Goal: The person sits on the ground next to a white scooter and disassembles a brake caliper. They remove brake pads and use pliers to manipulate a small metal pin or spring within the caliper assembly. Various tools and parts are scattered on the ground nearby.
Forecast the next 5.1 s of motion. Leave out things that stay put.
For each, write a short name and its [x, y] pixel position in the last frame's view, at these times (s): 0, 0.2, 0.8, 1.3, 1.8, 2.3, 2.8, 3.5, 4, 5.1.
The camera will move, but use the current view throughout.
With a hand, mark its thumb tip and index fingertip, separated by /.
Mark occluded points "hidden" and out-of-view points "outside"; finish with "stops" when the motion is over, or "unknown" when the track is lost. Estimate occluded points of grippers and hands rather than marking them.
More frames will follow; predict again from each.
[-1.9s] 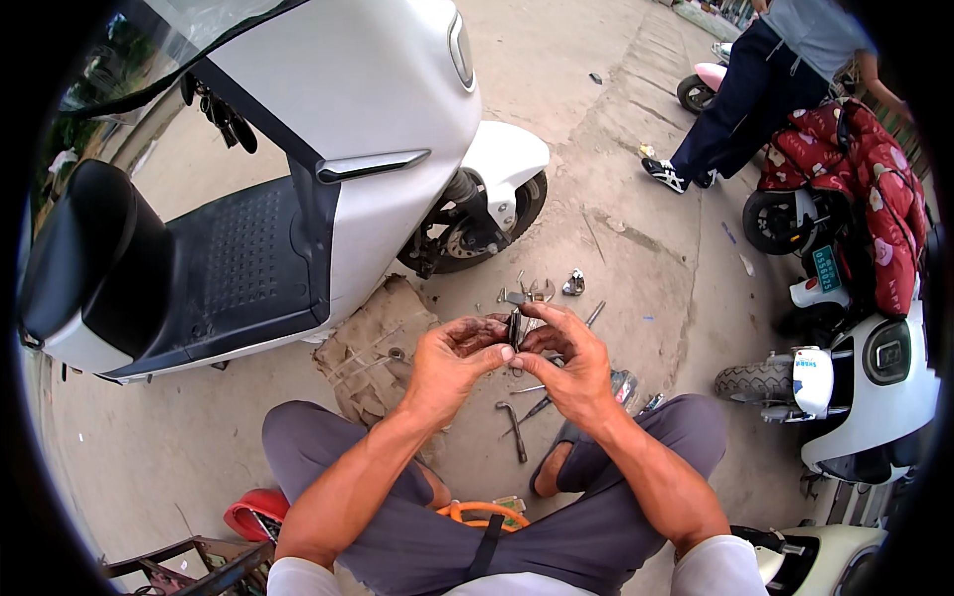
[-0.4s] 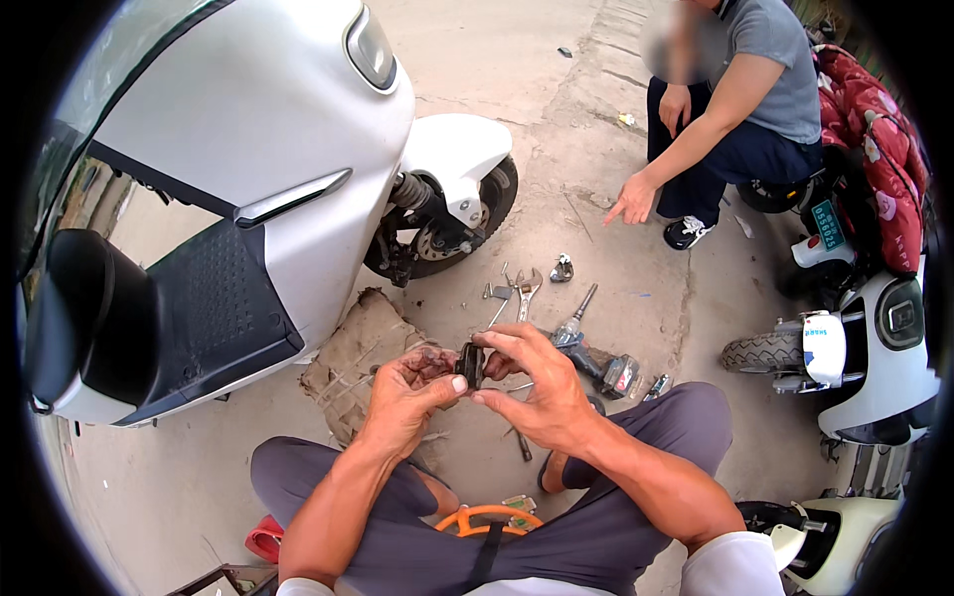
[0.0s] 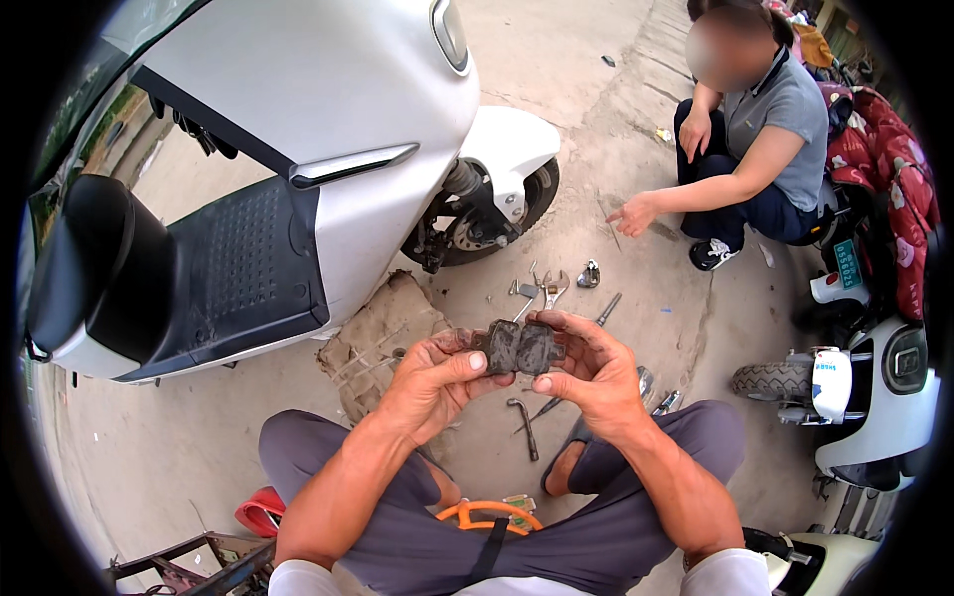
pair of worn brake pads: [520, 347] [521, 346] [520, 345] [526, 356] [524, 351] [520, 349] [513, 354] [529, 371] [493, 378] hidden
left hand: [483, 356]/[491, 340] [480, 356]/[490, 338] [477, 355]/[496, 332] [491, 362]/[504, 340] [488, 353]/[505, 337] [511, 377]/[502, 356] [510, 382]/[508, 358] [543, 395]/[536, 370] [501, 386]/[497, 372] [587, 292]/[579, 277]
right hand: [537, 385]/[542, 314] [538, 384]/[542, 314] [538, 376]/[542, 313] [553, 341]/[552, 329] [563, 339]/[552, 327] [533, 375]/[544, 333] [524, 390]/[549, 337] [684, 280]/[672, 262] [723, 290]/[698, 277] [767, 342]/[748, 323]

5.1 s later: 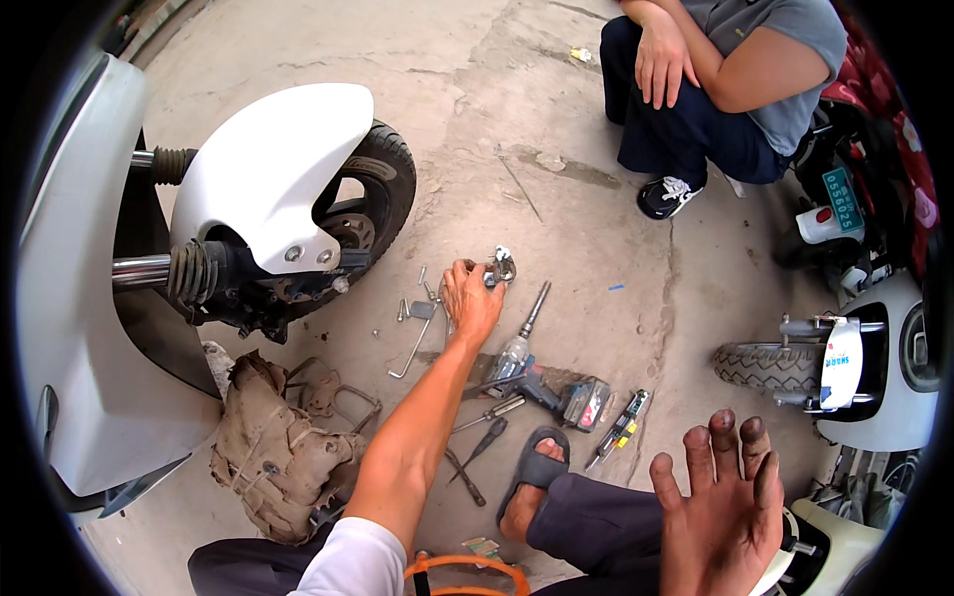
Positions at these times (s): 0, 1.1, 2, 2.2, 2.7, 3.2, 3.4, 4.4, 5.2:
small metal spring clip: hidden [499, 272] [417, 573] [408, 592] outside outside outside [250, 550] [255, 510]
metal pliers: [492, 386] [492, 386] [492, 386] [492, 386] [492, 386] [492, 386] [492, 386] [492, 386] [456, 376]
left hand: [503, 287]/[488, 270] [513, 276]/[503, 273] [431, 586]/[401, 561] outside/[376, 580] outside/[327, 582] outside/[326, 585] outside/[338, 586] [227, 557]/[244, 520] [239, 516]/[259, 490]
right hand: [779, 458]/[751, 421] [768, 475]/[744, 440] outside/[471, 578] outside/[439, 572] outside/[358, 573] outside/[307, 586] [348, 592]/[306, 575] [496, 400]/[483, 378] [469, 383]/[477, 377]

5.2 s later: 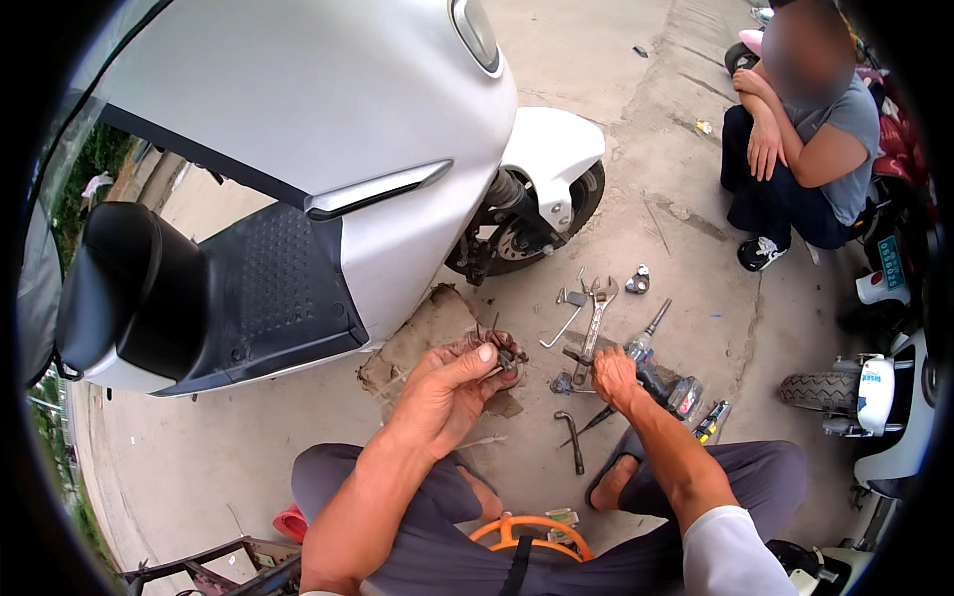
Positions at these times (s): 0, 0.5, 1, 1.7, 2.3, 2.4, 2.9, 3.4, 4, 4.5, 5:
small metal spring clip: [499, 353] [519, 341] [517, 354] [526, 358] [524, 362] [521, 360] [505, 359] [508, 365] [522, 378] [509, 352] [510, 343]
metal pliers: [587, 361] [670, 318] [624, 359] [605, 386] [599, 391] [598, 390] [600, 382] [616, 367] [615, 376] [599, 404] [595, 409]
left hand: [492, 349]/[503, 343] [499, 333]/[518, 329] [512, 364]/[506, 333] [526, 379]/[522, 349] [519, 375]/[520, 345] [516, 375]/[519, 343] [505, 383]/[504, 344] [495, 385]/[494, 360] [507, 384]/[516, 380] [503, 371]/[495, 336] [506, 361]/[504, 328]
right hand: [597, 367]/[602, 366] [665, 329]/[646, 330] [645, 412]/[658, 396] [634, 426]/[653, 404] [627, 435]/[650, 409] [626, 434]/[649, 408] [620, 427]/[647, 404] [626, 422]/[640, 394] [629, 434]/[639, 405] [633, 442]/[609, 452] [634, 432]/[606, 455]

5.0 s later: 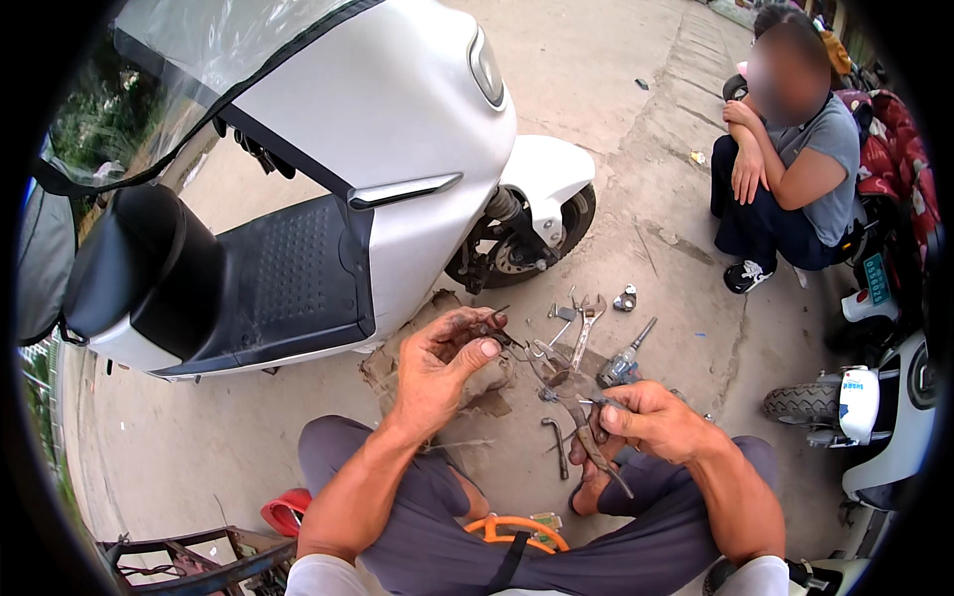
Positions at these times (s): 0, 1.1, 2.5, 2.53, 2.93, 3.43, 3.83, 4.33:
metal pliers: [571, 392] [566, 395] [567, 384] [565, 384] [565, 382] [569, 367] stops
left hand: [494, 343]/[493, 318] [487, 338]/[495, 322] [487, 330]/[501, 312] [487, 329]/[501, 313] [465, 307]/[484, 303] [479, 309]/[493, 308] [487, 310]/[493, 309] [496, 318]/[494, 310]
right hand: [604, 408]/[581, 436] [598, 410]/[599, 443] [604, 416]/[579, 434] [603, 419]/[579, 434] [611, 420]/[570, 429] [585, 419]/[591, 402] [589, 410]/[603, 387] [586, 411]/[606, 389]

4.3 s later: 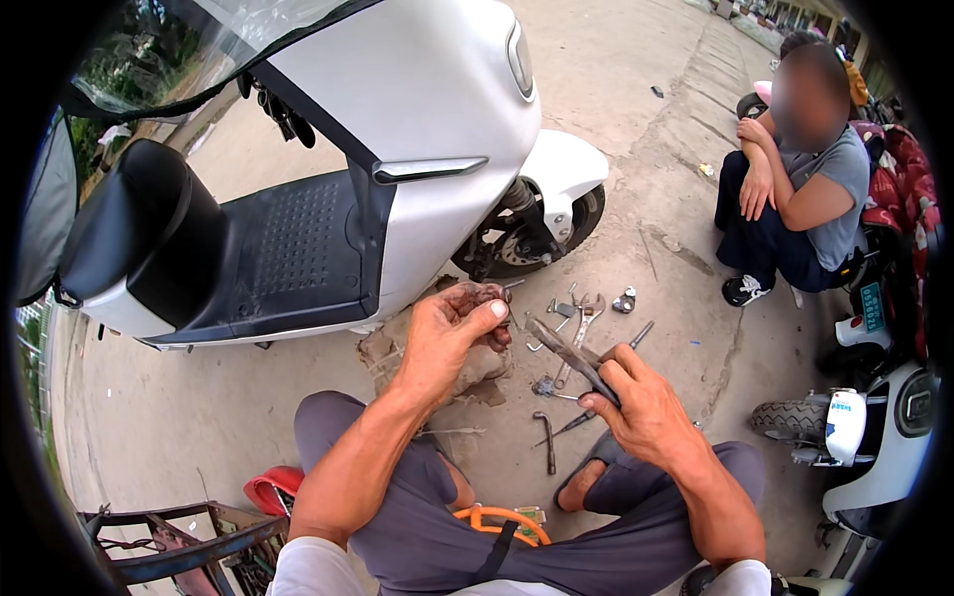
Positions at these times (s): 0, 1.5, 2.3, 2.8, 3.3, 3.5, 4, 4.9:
small metal spring clip: [507, 308] [513, 304] [514, 301] [491, 295] [497, 312] [493, 321] [493, 315] [519, 336]
metal pliers: [569, 356] [573, 341] [569, 342] [574, 347] [575, 368] [571, 376] [564, 398] [570, 407]
left hand: [506, 305]/[503, 298] [501, 289]/[503, 280] [502, 289]/[502, 279] [479, 286]/[485, 276] [494, 321]/[499, 292] [492, 333]/[501, 304] [480, 299]/[505, 298] [506, 326]/[531, 322]
right hand: [585, 405]/[606, 385] [577, 387]/[598, 372] [573, 384]/[594, 376] [587, 392]/[599, 377] [589, 414]/[575, 405] [589, 419]/[571, 411] [600, 434]/[581, 445] [622, 437]/[600, 457]

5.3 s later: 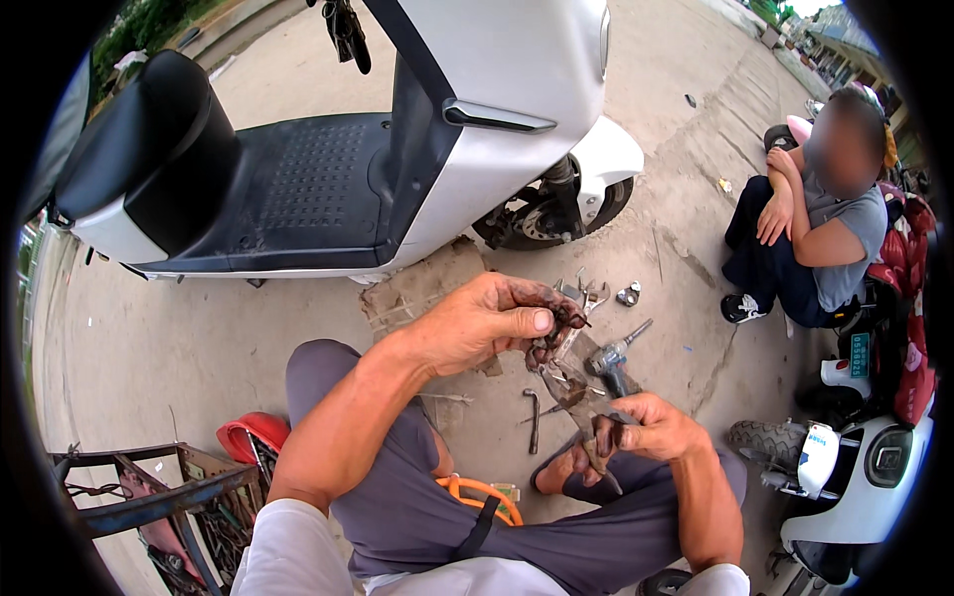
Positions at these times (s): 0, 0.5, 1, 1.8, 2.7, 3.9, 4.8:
small metal spring clip: [558, 325] [558, 343] [553, 336] [553, 325] [519, 277] [534, 288] [526, 283]
metal pliers: [583, 405] [578, 412] [572, 406] [573, 398] [599, 347] [571, 329] [567, 317]
left hand: [553, 322]/[574, 316] [553, 340]/[572, 335] [550, 333]/[566, 332] [549, 319]/[562, 322] [513, 261]/[518, 262] [519, 270]/[522, 267] [514, 269]/[511, 260]
right hand: [627, 440]/[600, 450] [624, 442]/[598, 452] [613, 436]/[593, 451] [602, 430]/[595, 445] [618, 384]/[590, 393] [586, 372]/[610, 362] [584, 363]/[608, 354]

